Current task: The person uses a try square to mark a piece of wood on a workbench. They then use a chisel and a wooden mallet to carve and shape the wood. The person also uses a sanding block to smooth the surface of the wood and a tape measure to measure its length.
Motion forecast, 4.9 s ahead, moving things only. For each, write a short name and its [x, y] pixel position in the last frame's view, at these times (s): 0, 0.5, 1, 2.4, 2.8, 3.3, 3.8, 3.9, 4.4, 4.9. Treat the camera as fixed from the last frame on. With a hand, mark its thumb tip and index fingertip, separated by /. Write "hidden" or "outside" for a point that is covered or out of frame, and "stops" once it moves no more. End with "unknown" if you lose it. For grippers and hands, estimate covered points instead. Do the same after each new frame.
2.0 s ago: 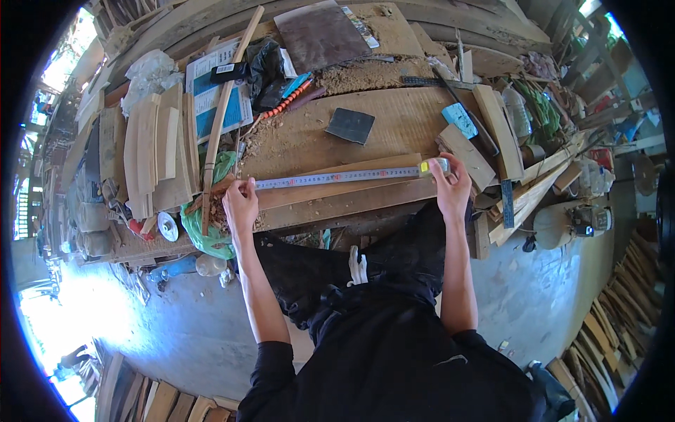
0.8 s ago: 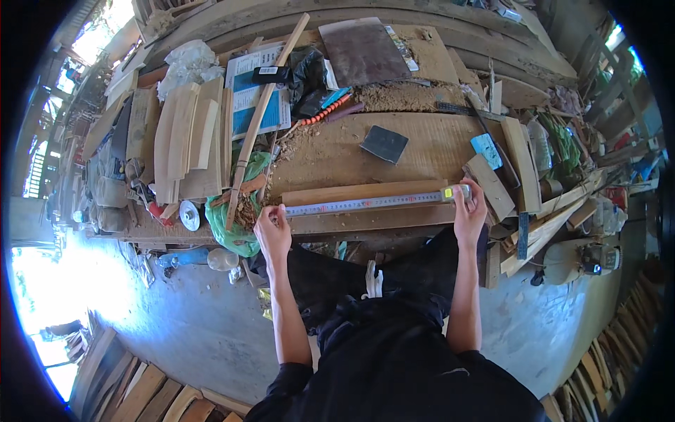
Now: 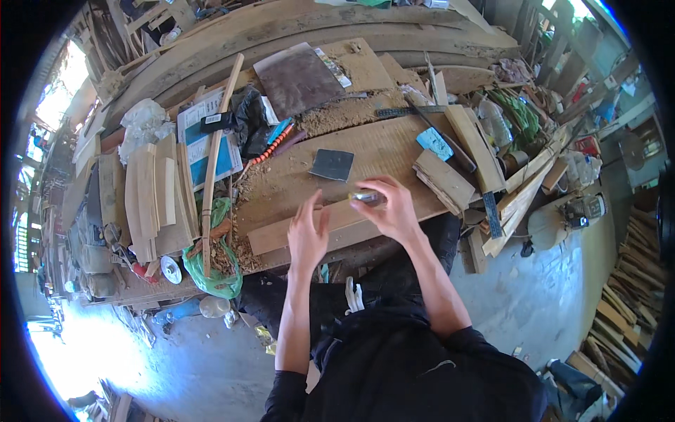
tape measure: [365, 196] [380, 142] stops
chisel with dark wooden handle: [445, 139] [445, 139] [438, 136] [369, 194] [365, 199] [360, 184] [354, 186] stops
wooden block mallet: [444, 181] [444, 181] [444, 181] [436, 177] [437, 176] [487, 173] [409, 195] [447, 198] [396, 200] [440, 212]
left hand: [327, 209]/[316, 194] [346, 228]/[327, 198] [344, 222]/[326, 193] [398, 206]/[408, 181] [379, 204]/[373, 198] [375, 183]/[376, 174] [368, 186]/[369, 178] [369, 187]/[369, 178] [367, 188]/[362, 184] [364, 188]/[361, 180]
right hand: [356, 203]/[361, 182] [405, 149]/[408, 131] [456, 161]/[461, 147] [442, 187]/[453, 169] [439, 198]/[456, 163] [471, 196]/[493, 168] [409, 225]/[449, 163] [422, 225]/[462, 173] [392, 239]/[436, 183] [411, 246]/[452, 192]

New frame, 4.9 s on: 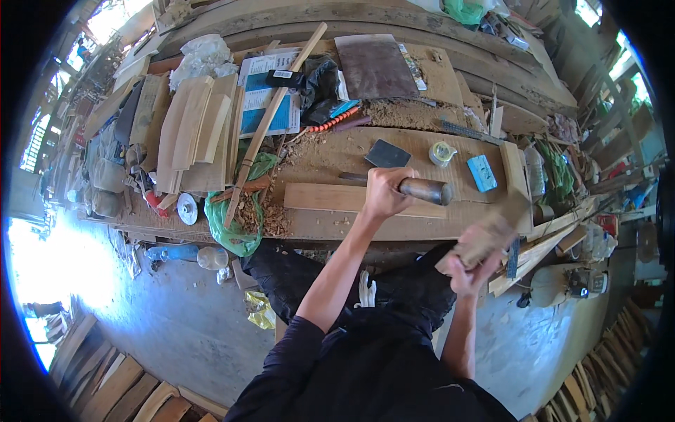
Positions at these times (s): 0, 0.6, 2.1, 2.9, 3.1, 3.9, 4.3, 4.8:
chisel with dark wooden handle: [401, 185] [387, 188] [396, 179] [395, 162] [398, 160] [400, 168] [411, 191] [404, 185]
wooden block mallet: [485, 234] [471, 224] [463, 206] [476, 201] [494, 199] [454, 193] [496, 230] [468, 209]
left hand: [413, 190]/[413, 182] [401, 194]/[400, 187] [413, 177]/[406, 178] [408, 164]/[403, 161] [413, 159]/[405, 160] [413, 176]/[413, 170] [424, 198]/[424, 192] [419, 193]/[417, 185]
right hand: [443, 259]/[493, 220] [449, 253]/[489, 208] [442, 239]/[498, 188] [445, 233]/[507, 188] [442, 226]/[510, 190] [433, 221]/[487, 171] [446, 250]/[500, 215] [442, 242]/[502, 198]

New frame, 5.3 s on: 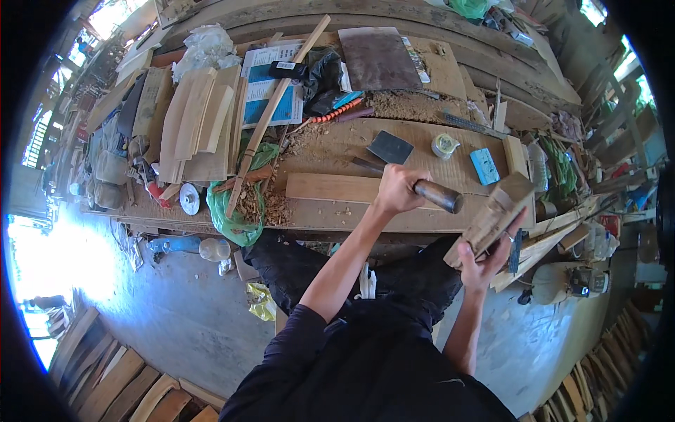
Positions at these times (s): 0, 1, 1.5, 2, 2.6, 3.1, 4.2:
chisel with dark wooden handle: [411, 185] [415, 185] [415, 187] [423, 198] [415, 191] [417, 190] [424, 196]
wooden block mallet: [491, 218] [464, 222] [500, 240] [508, 232] [473, 220] [526, 226] [512, 236]
left hand: [425, 194]/[427, 186] [432, 196]/[426, 188] [430, 195]/[429, 188] [435, 207]/[435, 198] [430, 202]/[429, 193] [436, 202]/[435, 192] [440, 206]/[437, 198]
right hand: [459, 241]/[521, 209] [429, 246]/[499, 217] [461, 260]/[502, 228] [471, 252]/[521, 221] [447, 249]/[506, 208] [477, 259]/[524, 214] [468, 264]/[529, 222]

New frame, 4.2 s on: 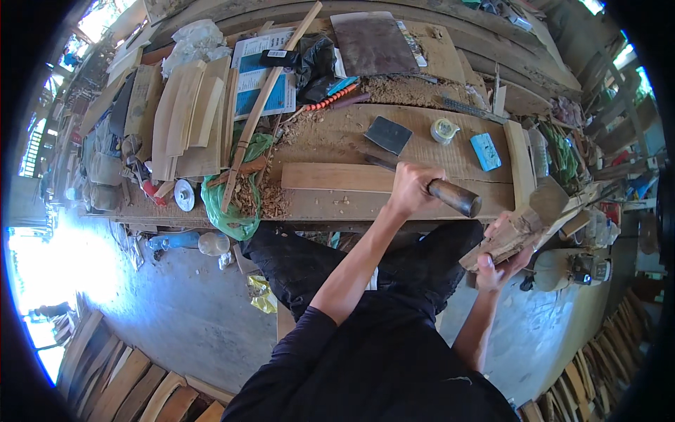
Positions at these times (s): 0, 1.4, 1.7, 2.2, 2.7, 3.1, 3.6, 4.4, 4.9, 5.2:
chisel with dark wooden handle: [425, 184] [441, 189] [437, 181] [432, 205] [359, 120] [345, 124] stops
wooden block mallet: [517, 225] [510, 223] [488, 217] [475, 192] [476, 185] [477, 183] [481, 192] stops
dark square sanding pad: [388, 135] [388, 135] [388, 135] [388, 135] [388, 135] [388, 135] [391, 137] [394, 168] [337, 134] [337, 134]
left hand: [441, 193]/[438, 185] [449, 198]/[445, 191] [444, 189]/[446, 180] [451, 216]/[451, 209] [376, 123]/[365, 107] [387, 141]/[391, 122] [394, 154]/[401, 145] [393, 191]/[406, 177] [339, 187]/[330, 158] [347, 189]/[339, 161]
right hand: [472, 253]/[533, 210] [485, 256]/[531, 217] [464, 248]/[515, 202] [466, 211]/[493, 190] [465, 202]/[495, 181] [469, 199]/[496, 184] [400, 196]/[432, 156] [408, 195]/[435, 157] [485, 137]/[495, 125] [485, 132]/[494, 119]

